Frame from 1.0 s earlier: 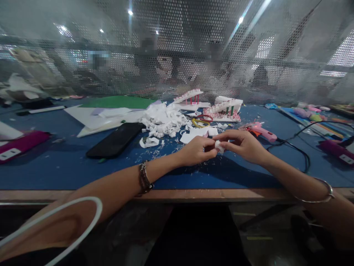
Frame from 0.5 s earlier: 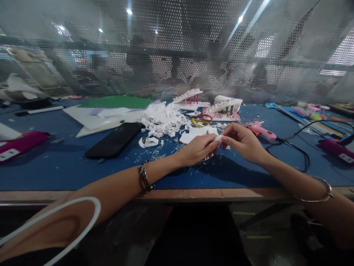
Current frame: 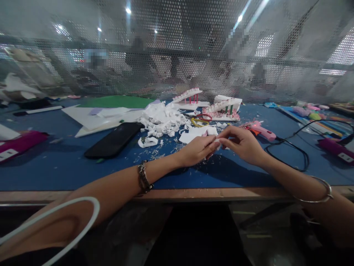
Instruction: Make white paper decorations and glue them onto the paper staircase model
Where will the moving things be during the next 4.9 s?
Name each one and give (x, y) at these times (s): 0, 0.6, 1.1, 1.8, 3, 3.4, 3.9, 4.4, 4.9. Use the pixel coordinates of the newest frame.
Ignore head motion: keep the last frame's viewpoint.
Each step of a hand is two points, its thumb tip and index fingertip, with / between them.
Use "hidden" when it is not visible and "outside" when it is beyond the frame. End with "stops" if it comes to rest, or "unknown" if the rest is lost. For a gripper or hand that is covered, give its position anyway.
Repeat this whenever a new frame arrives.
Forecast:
small folded white paper piece: (217, 140) (218, 140) (218, 141) (219, 139) (194, 112) (191, 108) (190, 107) (193, 103) (196, 112)
yellow-handled scissors: (196, 123) (196, 123) (196, 123) (196, 123) (196, 123) (196, 123) (203, 125) (211, 129) (220, 132)
left hand: (221, 142)/(215, 152) (219, 142)/(222, 148) (221, 142)/(218, 152) (219, 141)/(221, 146) (193, 105)/(193, 119) (190, 108)/(194, 117) (192, 111)/(192, 118) (194, 106)/(194, 116) (201, 113)/(200, 123)
right hand: (219, 141)/(219, 142) (221, 144)/(216, 139) (219, 144)/(217, 141) (221, 150)/(215, 134) (207, 94)/(210, 99) (196, 121)/(196, 116) (192, 111)/(193, 106) unknown

